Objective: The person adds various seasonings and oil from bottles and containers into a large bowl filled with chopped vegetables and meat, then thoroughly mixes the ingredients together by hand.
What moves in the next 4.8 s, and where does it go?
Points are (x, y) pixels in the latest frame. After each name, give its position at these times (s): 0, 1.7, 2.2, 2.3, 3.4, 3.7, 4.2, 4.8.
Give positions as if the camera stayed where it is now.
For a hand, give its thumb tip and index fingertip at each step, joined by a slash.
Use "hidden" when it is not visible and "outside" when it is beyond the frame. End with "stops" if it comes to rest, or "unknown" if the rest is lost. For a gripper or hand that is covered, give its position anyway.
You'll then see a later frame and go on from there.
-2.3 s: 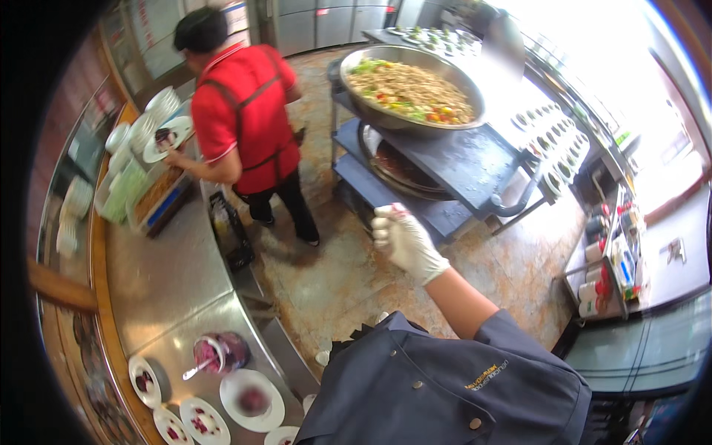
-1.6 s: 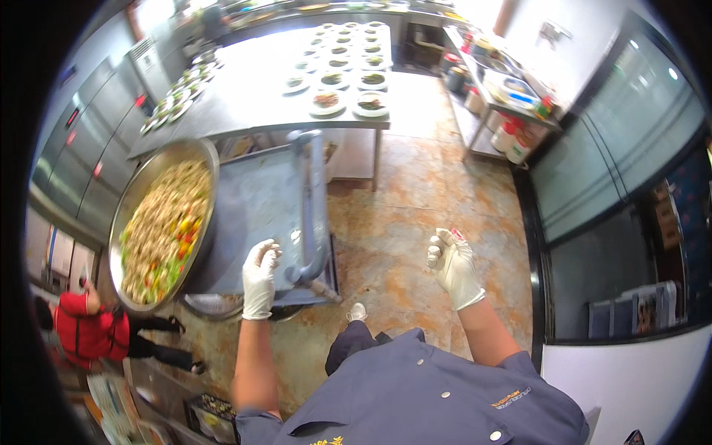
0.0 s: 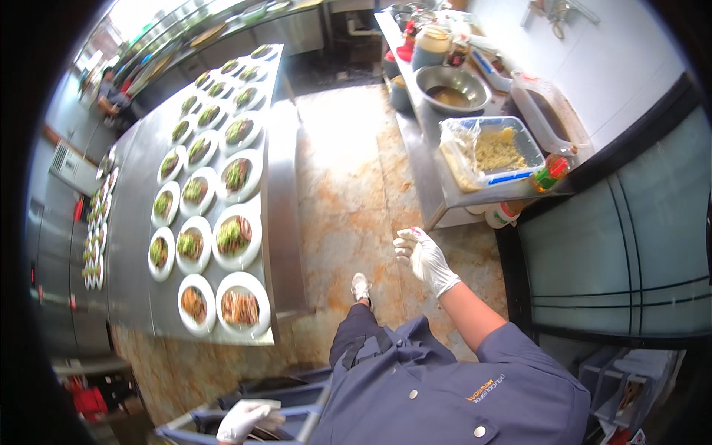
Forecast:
left hand: (271, 415)/(275, 408) (430, 42)/(431, 43) (434, 44)/(446, 44) (434, 44)/(446, 45) (435, 42)/(442, 45) (433, 52)/(435, 54) (436, 44)/(440, 47) (448, 20)/(451, 23)
right hand: (415, 230)/(405, 233) (418, 65)/(422, 69) (373, 46)/(376, 47) (371, 46)/(375, 47) (368, 36)/(370, 41) (364, 37)/(366, 42) (359, 37)/(362, 42) (358, 51)/(362, 57)

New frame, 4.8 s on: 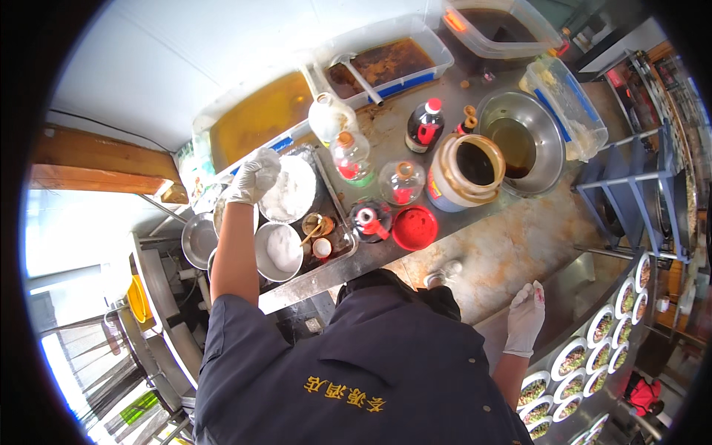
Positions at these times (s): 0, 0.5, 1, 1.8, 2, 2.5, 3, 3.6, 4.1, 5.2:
blue utility cart: (631, 195) (631, 195) (631, 195) (631, 195) (631, 195) (629, 180) (627, 172) (612, 169) (618, 168) (615, 199)
large steel bowl of chopped vegetables and meat: hidden (687, 209) (687, 209) (687, 209) (687, 209) (687, 209) (687, 208) (683, 202) (677, 187) (683, 200)
left hand: (264, 158)/(267, 150) (455, 16)/(458, 14) (673, 102)/(675, 107) (709, 192)/(708, 191) (699, 196)/(698, 196) (685, 189)/(685, 189) (676, 182)/(680, 184) (673, 161)/(678, 158) (677, 105)/(677, 92) (293, 61)/(270, 53)
right hand: (539, 291)/(537, 282) (589, 290)/(589, 284) (614, 304)/(613, 301) (652, 269)/(651, 265) (661, 240)/(658, 236) (651, 214)/(650, 212) (647, 203)/(640, 206) (633, 198)/(630, 199) (645, 220)/(641, 223) (651, 226)/(646, 234)

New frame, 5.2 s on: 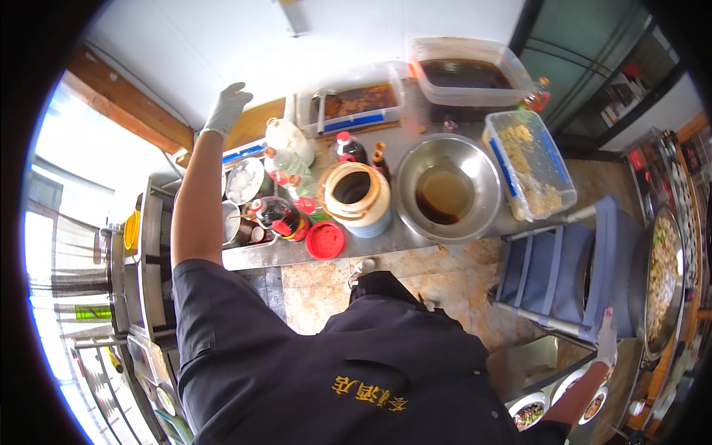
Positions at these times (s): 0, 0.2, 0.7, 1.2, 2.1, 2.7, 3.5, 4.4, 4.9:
blue utility cart: (573, 273) (574, 278) (569, 295) (563, 300) (504, 331) (484, 337) (484, 333) (472, 325) (472, 325)
large steel bowl of chopped vegetables and meat: (661, 278) (660, 282) (663, 278) (665, 274) (615, 303) (600, 317) (601, 344) (592, 308) (592, 308)
left hand: (251, 95)/(246, 85) (234, 136)/(235, 134) (260, 187)/(261, 184) (260, 185)/(255, 186) (256, 183)/(259, 180) (250, 121)/(250, 123) (658, 275)/(654, 269) (573, 347)/(607, 337) (239, 162)/(241, 154)
right hand: (609, 308)/(606, 320) (610, 298)/(615, 315) (619, 322)/(626, 327) (596, 334)/(603, 341) (521, 410)/(525, 414) (509, 402)/(505, 399) (485, 439)/(486, 439) (481, 418)/(482, 414) (405, 312)/(406, 308)

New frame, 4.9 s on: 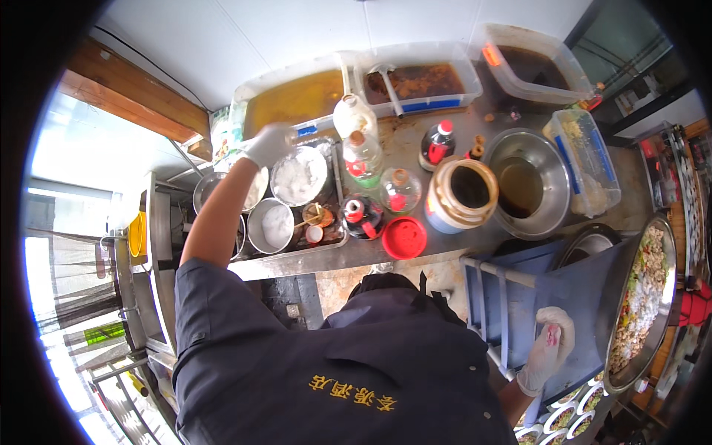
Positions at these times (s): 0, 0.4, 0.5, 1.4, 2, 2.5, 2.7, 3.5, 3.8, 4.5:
left hand: (294, 148)/(295, 138) (314, 179)/(311, 173) (312, 184)/(310, 181) (325, 190)/(330, 180) (314, 181)/(318, 170) (321, 183)/(319, 182) (317, 178)/(316, 178) (285, 156)/(287, 151) (329, 186)/(331, 176) (310, 171)/(312, 168)
right hand: (555, 325)/(549, 320) (507, 310)/(499, 307) (502, 304)/(494, 301) (467, 300)/(463, 296) (457, 322)/(455, 315) (467, 300)/(464, 296) (467, 302)/(462, 299) (462, 296)/(458, 293) (462, 307)/(457, 306) (474, 300)/(469, 298)

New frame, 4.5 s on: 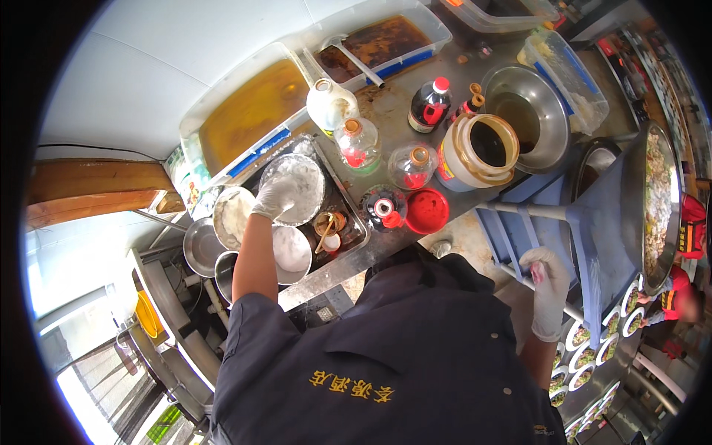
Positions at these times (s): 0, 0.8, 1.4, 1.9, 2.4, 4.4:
left hand: (296, 180)/(296, 176) (573, 40)/(565, 32) (691, 194)/(690, 188) (687, 191)/(690, 187) (660, 221)/(667, 215) (304, 185)/(305, 185)
right hand: (534, 262)/(528, 261) (615, 285)/(613, 280) (627, 313)/(626, 311) (620, 306)/(620, 305) (620, 300)/(618, 299) (549, 264)/(539, 263)

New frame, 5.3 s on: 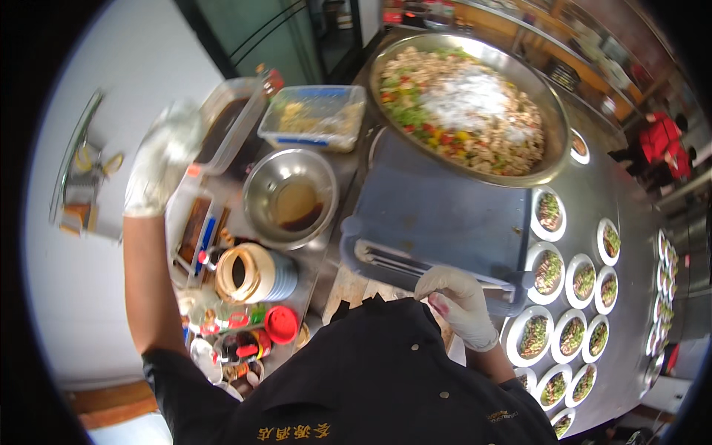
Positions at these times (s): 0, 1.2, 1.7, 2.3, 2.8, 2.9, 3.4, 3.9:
left hand: (182, 129)/(194, 109) (441, 132)/(438, 91) (173, 386)/(171, 385) (228, 376)/(222, 368) (245, 307)/(244, 301) (245, 302)/(245, 296) (194, 325)/(198, 320) (118, 310)/(120, 298)
right hand: (431, 299)/(424, 299) (492, 237)/(482, 237) (337, 298)/(339, 292) (283, 418)/(292, 412) (284, 427)/(288, 419) (283, 429)/(286, 422) (265, 419)/(267, 418) (319, 358)/(315, 359)

